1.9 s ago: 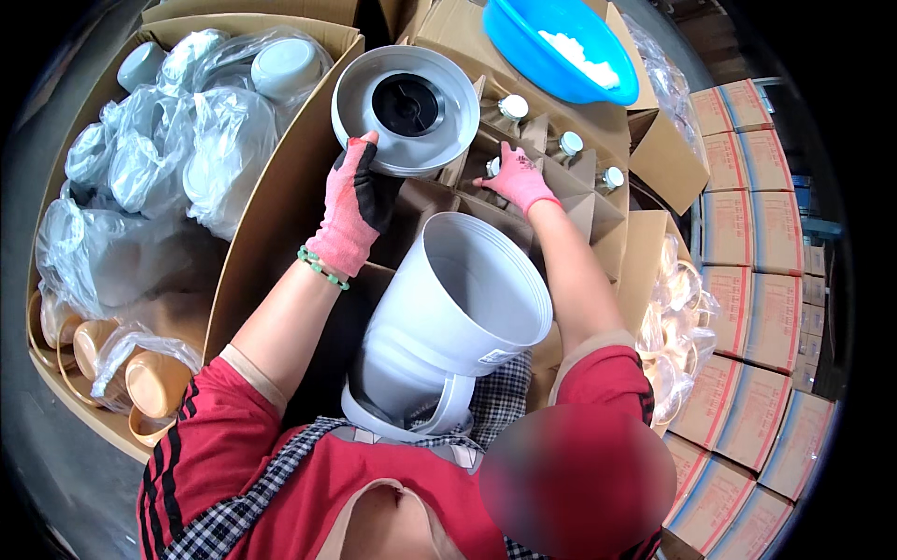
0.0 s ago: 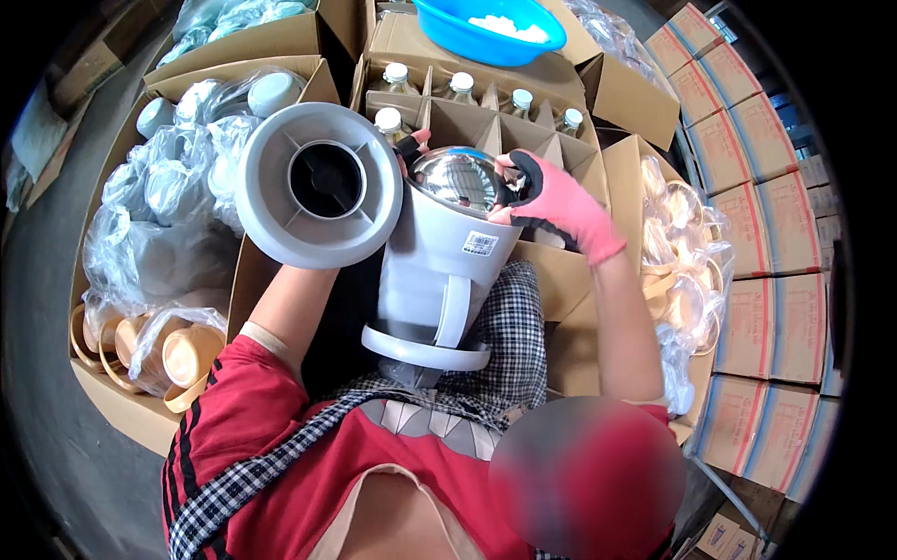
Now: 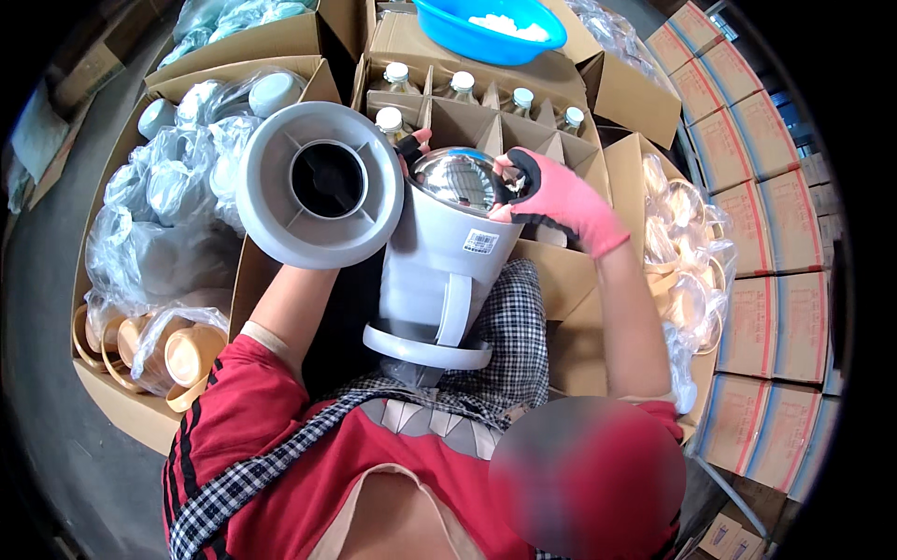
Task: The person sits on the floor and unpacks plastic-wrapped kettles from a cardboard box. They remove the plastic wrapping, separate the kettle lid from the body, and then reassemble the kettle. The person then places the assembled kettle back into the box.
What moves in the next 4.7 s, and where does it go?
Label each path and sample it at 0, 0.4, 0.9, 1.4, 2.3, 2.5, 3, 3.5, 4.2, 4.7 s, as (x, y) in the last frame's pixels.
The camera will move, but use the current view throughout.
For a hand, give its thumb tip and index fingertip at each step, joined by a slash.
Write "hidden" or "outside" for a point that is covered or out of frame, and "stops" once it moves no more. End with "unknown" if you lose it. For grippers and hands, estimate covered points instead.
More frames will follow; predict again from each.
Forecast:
round grey screw base with black center: (321, 182) (325, 199) (409, 105) (471, 174) (467, 176) (470, 175) (463, 179) (476, 181) (459, 182) (466, 188)
silver glass vacuum liner: (457, 182) (453, 204) (463, 207) hidden hidden hidden hidden hidden hidden hidden
left hand: (368, 144)/(411, 138) (372, 146)/(424, 145) (367, 100)/(375, 78) (438, 186)/(429, 127) (413, 107)/(450, 136) (422, 120)/(433, 149) (415, 117)/(452, 142) (439, 133)/(451, 147) (418, 138)/(438, 152) (410, 123)/(454, 148)
right hand: (500, 221)/(498, 182) (468, 230)/(479, 197) (539, 100)/(499, 130) (541, 155)/(508, 156) (533, 174)/(515, 163) (537, 158)/(501, 159) (542, 178)/(518, 171) (531, 159)/(506, 154) (536, 167)/(502, 172) (540, 169)/(512, 164)

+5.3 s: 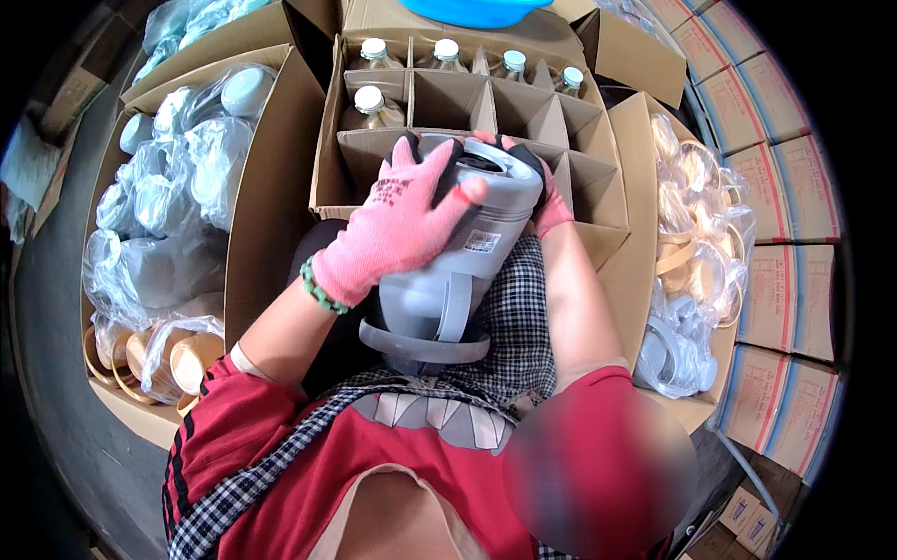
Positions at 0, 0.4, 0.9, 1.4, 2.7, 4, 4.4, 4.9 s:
grey thermos shell with handle: (442, 273) (432, 261) (425, 283) (425, 283) (429, 260) (429, 260) (437, 263) (448, 277)
round grey screw base with black center: (484, 168) (453, 153) (488, 146) (470, 95) (448, 157) (444, 160) (480, 175) (494, 184)
left hand: (468, 185)/(447, 143) (388, 110)/(416, 123) (437, 207)/(428, 95) (468, 197)/(405, 112) (411, 105)/(429, 113) (401, 103)/(412, 117) (443, 136)/(437, 139) (459, 153)/(437, 154)
right hand: (509, 138)/(478, 138) (532, 146)/(502, 142) (596, 118)/(547, 103) (501, 97)/(473, 87) (518, 157)/(497, 148) (533, 148)/(492, 143) (521, 153)/(487, 151) (524, 161)/(492, 157)

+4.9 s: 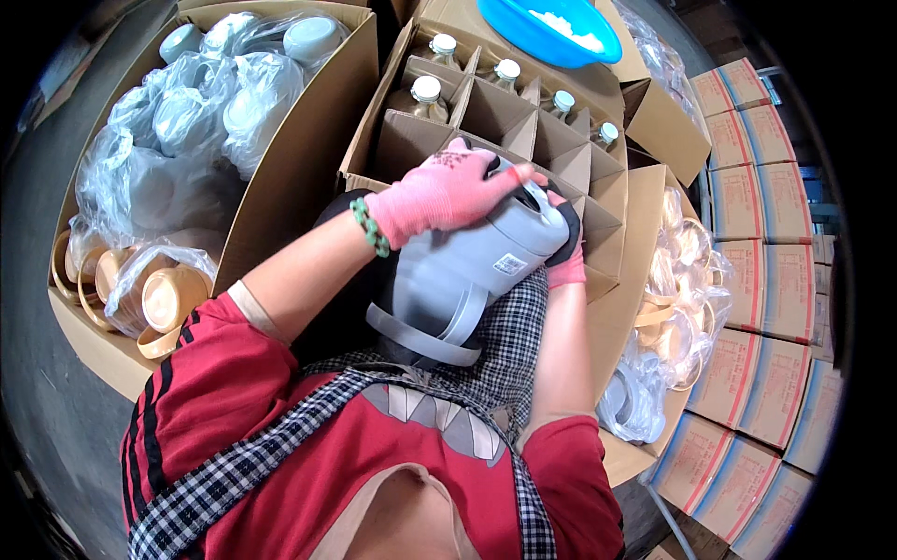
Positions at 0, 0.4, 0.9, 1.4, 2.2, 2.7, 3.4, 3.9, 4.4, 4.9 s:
grey thermos shell with handle: (455, 277) (454, 262) (440, 267) (439, 276) (435, 262) (435, 274) (435, 288) stops
round grey screw base with black center: (527, 204) (511, 190) (490, 188) (493, 195) (484, 185) (481, 203) (502, 239) (507, 245) (507, 234) (507, 242)
left hand: (516, 167)/(485, 161) (487, 136)/(485, 146) (476, 141)/(477, 142) (466, 131)/(473, 140) (455, 134)/(464, 137) (466, 136)/(482, 138) (492, 182)/(513, 178) (500, 187)/(520, 181) (485, 177)/(507, 172) (489, 176)/(513, 180)
right hand: (556, 193)/(527, 180) (580, 185)/(541, 177) (561, 183)/(522, 176) (557, 201)/(528, 192) (542, 197)/(526, 192) (541, 222)/(533, 200) (539, 244)/(544, 239) (558, 260)/(545, 246) (501, 210)/(522, 237) (524, 256)/(535, 243)

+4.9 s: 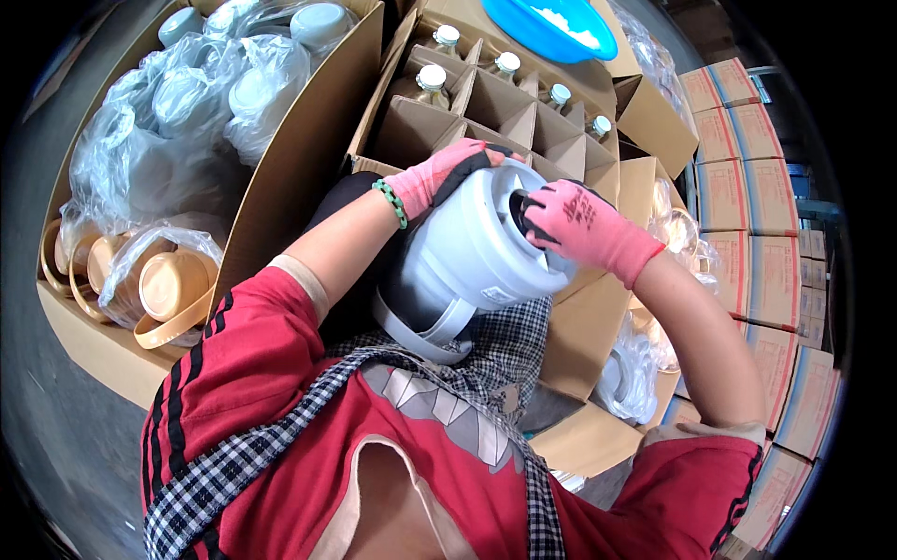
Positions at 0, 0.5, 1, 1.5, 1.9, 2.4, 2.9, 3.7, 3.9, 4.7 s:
grey thermos shell with handle: (455, 263) (467, 264) (563, 301) (515, 265) (472, 261) (472, 261) (472, 261) (477, 212) (441, 214) (287, 71)
round grey screw base with black center: (526, 221) (532, 217) (695, 295) (625, 244) (575, 185) (575, 185) (575, 185) hidden hidden hidden
clear plastic bag: hidden hidden (397, 288) (369, 83) (418, 13) (506, 101) (485, 178) (492, 164) (448, 139) (256, 127)
left hand: (506, 161)/(524, 167) (496, 147)/(513, 165) (382, 343)/(394, 281) (245, 22)/outside (486, 187)/(536, 137) (461, 16)/outside (384, 191)/(411, 191) (490, 297)/(486, 281) (477, 277)/(482, 264) (136, 106)/(132, 85)
right hand: (535, 237)/(546, 225) (470, 333)/(469, 329) (584, 360)/(572, 385) (510, 349)/(514, 333) (534, 295)/(555, 271) (612, 254)/(620, 220) (516, 339)/(520, 318) (470, 369)/(484, 343) (504, 340)/(530, 307) (471, 150)/(466, 141)

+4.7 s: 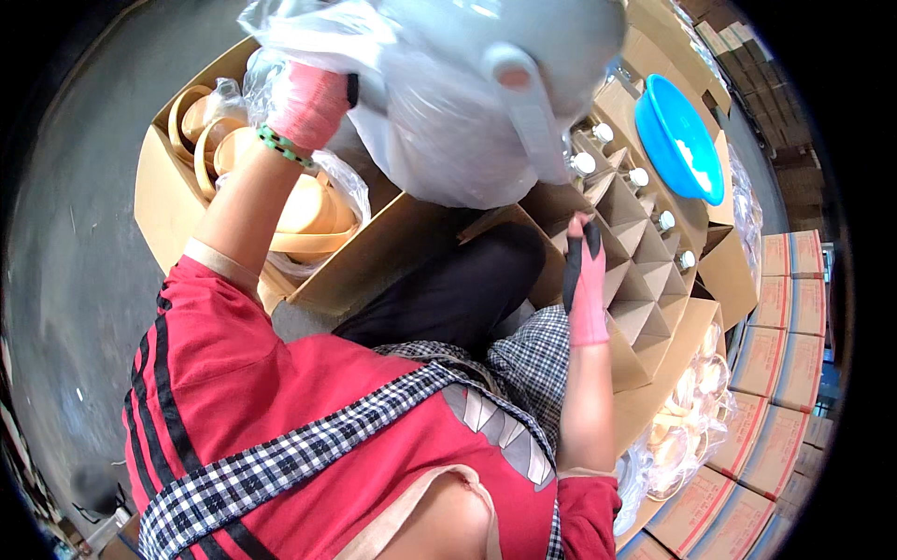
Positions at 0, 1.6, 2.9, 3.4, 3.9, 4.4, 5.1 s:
grey thermos shell with handle: (469, 91) (380, 149) (379, 156) (370, 172) (375, 153) stops
clear plastic bag: (428, 119) (327, 163) (340, 151) (329, 170) (341, 157) stops
grey cup lid: hidden hidden (542, 319) (482, 120) (386, 153) (388, 144) (388, 144)
grey thermos shell with copper ring: (309, 98) (309, 98) (309, 98) (309, 98) (309, 98) (295, 113) (485, 114)
clear plastic bag: (274, 84) (274, 84) (274, 84) (274, 84) (274, 84) (283, 105) (466, 127)
left hand: (351, 42)/(351, 26) (322, 187)/(335, 175) (403, 188)/(412, 150) (355, 224)/(329, 199) (314, 185)/(303, 172) (294, 95)/(278, 86) unknown
right hand: (576, 219)/(572, 213) (408, 157)/(424, 166) (545, 319)/(577, 298) (491, 129)/(537, 103) (396, 177)/(415, 132) (546, 288)/(560, 272) (519, 157)/(611, 116)

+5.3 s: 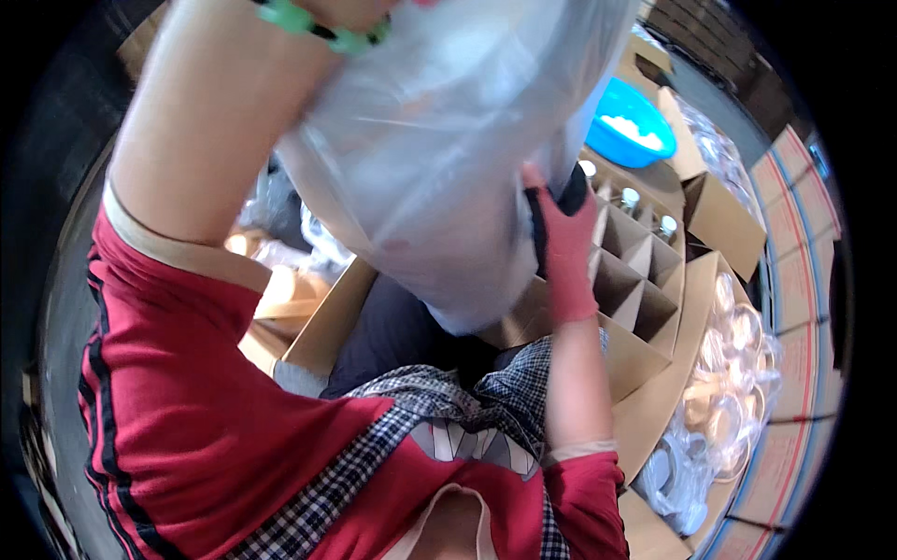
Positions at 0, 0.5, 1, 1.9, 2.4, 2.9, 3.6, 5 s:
grey thermos shell with copper ring: (455, 154) (551, 268) (550, 279) (553, 347) (586, 347) (581, 357) (612, 328) (542, 276)
clear plastic bag: (448, 182) (594, 235) (545, 298) (497, 338) (506, 321) (514, 319) (529, 307) (450, 363)
glossy grey cup lid: hidden hidden hidden (648, 360) (682, 408) (671, 436) hidden hidden
left hand: outside (468, 194)/(465, 132) (470, 301)/(491, 242) (585, 311)/(601, 310) (494, 322)/(509, 280) (547, 306)/(558, 279) (469, 272)/(482, 247) (590, 293)/(594, 272)
right hand: (514, 174)/(539, 160) (593, 289)/(594, 275) (600, 312)/(599, 298) (659, 379)/(734, 329) (658, 439)/(718, 381) (717, 406)/(681, 444) (723, 343)/(731, 280) (633, 255)/(598, 248)

